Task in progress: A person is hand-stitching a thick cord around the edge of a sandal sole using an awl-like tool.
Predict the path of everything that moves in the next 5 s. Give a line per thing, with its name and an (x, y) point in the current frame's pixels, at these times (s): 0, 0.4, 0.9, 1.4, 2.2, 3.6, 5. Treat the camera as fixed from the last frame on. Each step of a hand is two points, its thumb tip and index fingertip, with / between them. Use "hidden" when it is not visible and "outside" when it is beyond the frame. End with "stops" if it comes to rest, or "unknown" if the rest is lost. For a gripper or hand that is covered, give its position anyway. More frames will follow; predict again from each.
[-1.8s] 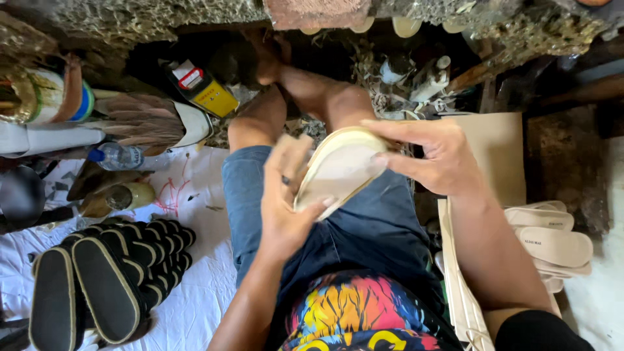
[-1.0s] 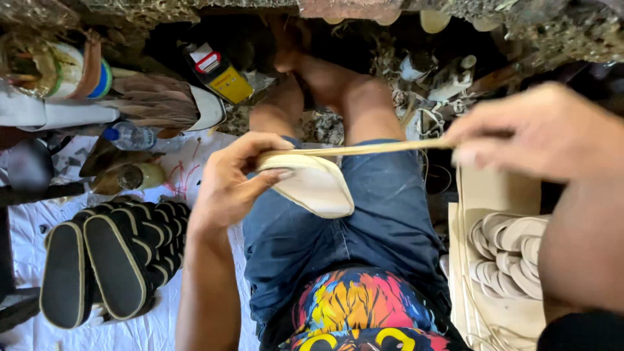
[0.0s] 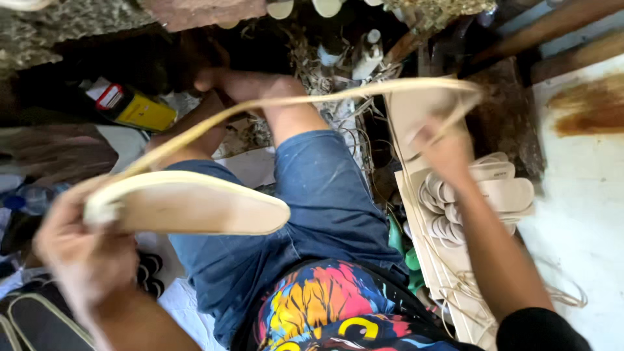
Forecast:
beige sandal sole: (187, 204) (232, 207) (222, 212) (207, 211) (221, 208) (227, 196) (223, 204)
tan braided cord: (283, 100) (257, 159) (222, 167) (204, 167) (219, 173) (204, 178) (222, 186)
left hand: (141, 200)/(131, 184) (210, 203)/(202, 178) (203, 200)/(200, 177) (188, 197)/(184, 168) (189, 199)/(188, 176) (197, 205)/(190, 187) (199, 210)/(192, 192)
right hand: (423, 140)/(426, 138) (389, 129)/(382, 114) (252, 156)/(235, 159) (234, 156)/(221, 157) (228, 170)/(216, 174) (219, 166)/(213, 169) (229, 182)/(225, 185)

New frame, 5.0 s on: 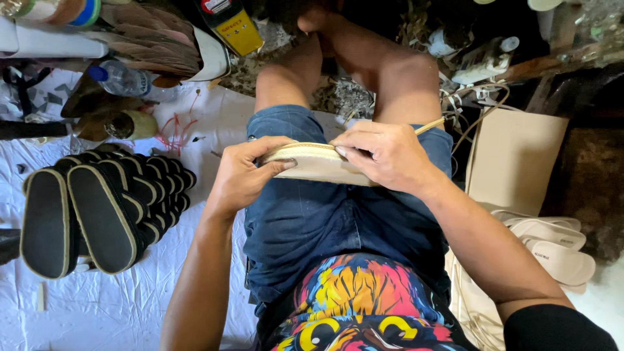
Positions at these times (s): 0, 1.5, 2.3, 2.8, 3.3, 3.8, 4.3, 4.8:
beige sandal sole: (324, 165) (361, 173) (364, 180) (364, 179) (365, 182) (366, 186) (364, 186) (355, 186)
tan braided cord: (330, 146) (345, 153) (352, 162) (365, 165) (379, 169) (382, 176) (384, 178) (400, 179)
left hand: (297, 161)/(297, 140) (331, 174)/(334, 158) (339, 177)/(349, 158) (348, 188)/(357, 145) (348, 183)/(352, 165) (348, 184)/(361, 169) (350, 183)/(372, 169) (368, 197)/(367, 180)
right hand: (339, 146)/(334, 147) (358, 156)/(344, 150) (362, 170)/(353, 164) (363, 177)/(359, 163) (394, 169)/(388, 168) (396, 177)/(394, 176) (385, 198)/(387, 172) (415, 187)/(406, 178)

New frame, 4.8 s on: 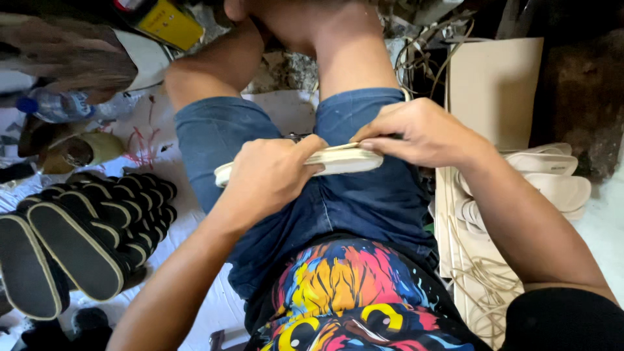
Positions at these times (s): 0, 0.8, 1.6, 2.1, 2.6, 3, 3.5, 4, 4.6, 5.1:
beige sandal sole: (302, 164) (310, 164) (230, 167) (200, 195) (202, 199) (201, 199) (202, 200) (202, 197) (261, 192) (272, 192)
tan braided cord: (346, 146) (354, 153) (305, 122) (269, 154) (273, 158) (276, 160) (277, 166) (268, 162) (247, 130) (277, 124)
left hand: (318, 173)/(314, 155) (315, 169)/(334, 150) (278, 166)/(284, 145) (234, 184)/(244, 170) (238, 191)/(248, 175) (236, 190)/(253, 162) (237, 190)/(253, 166) (232, 185)/(242, 155) (262, 173)/(238, 113) (266, 172)/(255, 142)
right hand: (360, 151)/(351, 144) (367, 153)/(366, 152) (342, 113)/(337, 117) (291, 146)/(280, 150) (293, 151)/(282, 153) (294, 155)/(284, 157) (293, 164)/(285, 166) (284, 163)/(273, 163) (269, 123)/(254, 123) (313, 113)/(303, 112)

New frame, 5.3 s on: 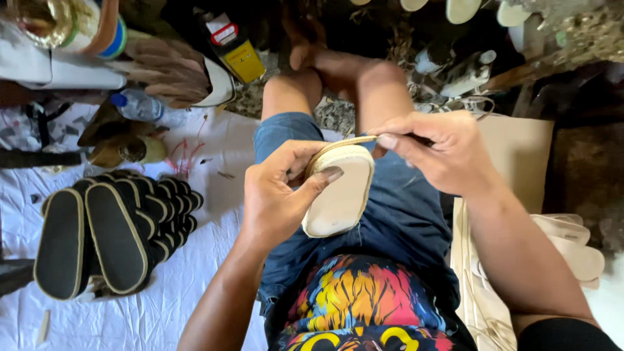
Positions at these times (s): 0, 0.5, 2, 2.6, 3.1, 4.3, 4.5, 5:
beige sandal sole: (338, 191) (323, 194) (313, 189) (305, 183) (302, 182) (298, 182) (324, 150) (331, 190)
tan braided cord: (359, 139) (342, 145) (323, 150) (312, 140) (311, 139) (308, 139) (318, 99) (301, 167)
left hand: (337, 174)/(331, 152) (321, 176)/(312, 152) (308, 172)/(308, 152) (298, 154)/(294, 133) (297, 148)/(290, 125) (285, 144)/(278, 121) (292, 115)/(281, 89) (285, 183)/(289, 161)
right hand: (384, 139)/(373, 133) (360, 143)/(354, 144) (337, 153)/(330, 150) (321, 149)/(311, 143) (323, 148)/(312, 140) (318, 154)/(306, 142) (319, 138)/(315, 106) (316, 170)/(303, 164)

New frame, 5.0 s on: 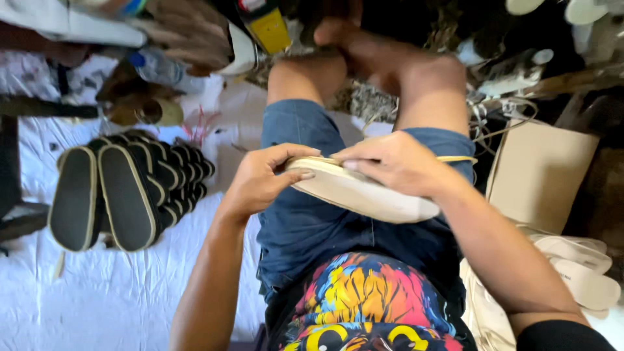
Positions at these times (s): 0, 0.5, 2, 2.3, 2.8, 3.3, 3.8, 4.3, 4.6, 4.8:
beige sandal sole: (359, 189) (355, 195) (363, 201) (363, 200) (364, 202) (357, 150) (373, 144) (368, 143) (360, 138) (365, 141)
tan braided cord: (330, 161) (330, 172) (350, 181) (353, 183) (355, 187) (367, 140) (379, 135) (378, 133) (385, 129) (399, 130)
left hand: (310, 175)/(317, 152) (303, 186)/(311, 167) (332, 200)/(338, 182) (332, 198)/(346, 174) (339, 196)/(348, 181) (344, 163)/(346, 143) (359, 160)/(363, 139) (356, 152)/(360, 136) (383, 147)/(388, 119) (381, 143)/(383, 133)
right hand: (346, 167)/(332, 158) (358, 178)/(342, 174) (374, 181)/(362, 177) (377, 186)/(365, 182) (372, 191)/(362, 185) (361, 163)/(366, 139) (397, 128)/(391, 126) (398, 127)/(391, 122) (399, 124)/(393, 120) (412, 126)/(405, 122)

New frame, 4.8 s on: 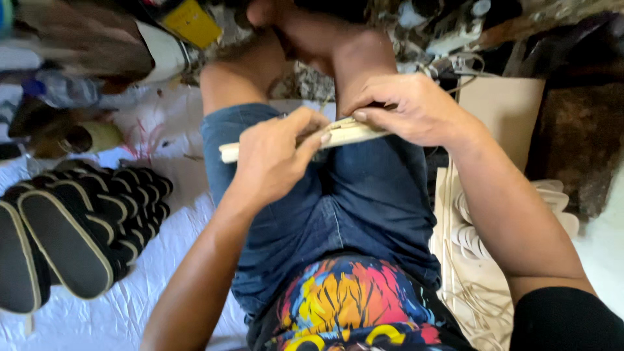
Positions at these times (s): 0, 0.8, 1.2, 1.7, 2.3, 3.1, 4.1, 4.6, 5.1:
beige sandal sole: (307, 139) (304, 132) (308, 133) (313, 139) (366, 179) (378, 226) (369, 220) (334, 171) (323, 156)
tan braided cord: (341, 122) (342, 108) (346, 110) (361, 108) (406, 122) (409, 142) (394, 132) (342, 153) (347, 139)
orange-handled scissors: hidden hidden hidden outside outside (414, 216) (367, 175) (602, 83) hidden
left hand: (324, 139)/(325, 127) (331, 116)/(334, 111) (340, 115)/(331, 112) (331, 127)/(329, 120) (357, 147)/(360, 154) (367, 173)/(370, 169) (348, 169)/(355, 166) (327, 145)/(332, 139) (337, 146)/(344, 135)
right hand: (353, 115)/(346, 111) (354, 102)/(351, 101) (357, 102)/(356, 97) (391, 100)/(390, 90) outside (411, 224)/(398, 216) (397, 223)/(394, 205) (551, 98)/(558, 113) outside/(586, 9)

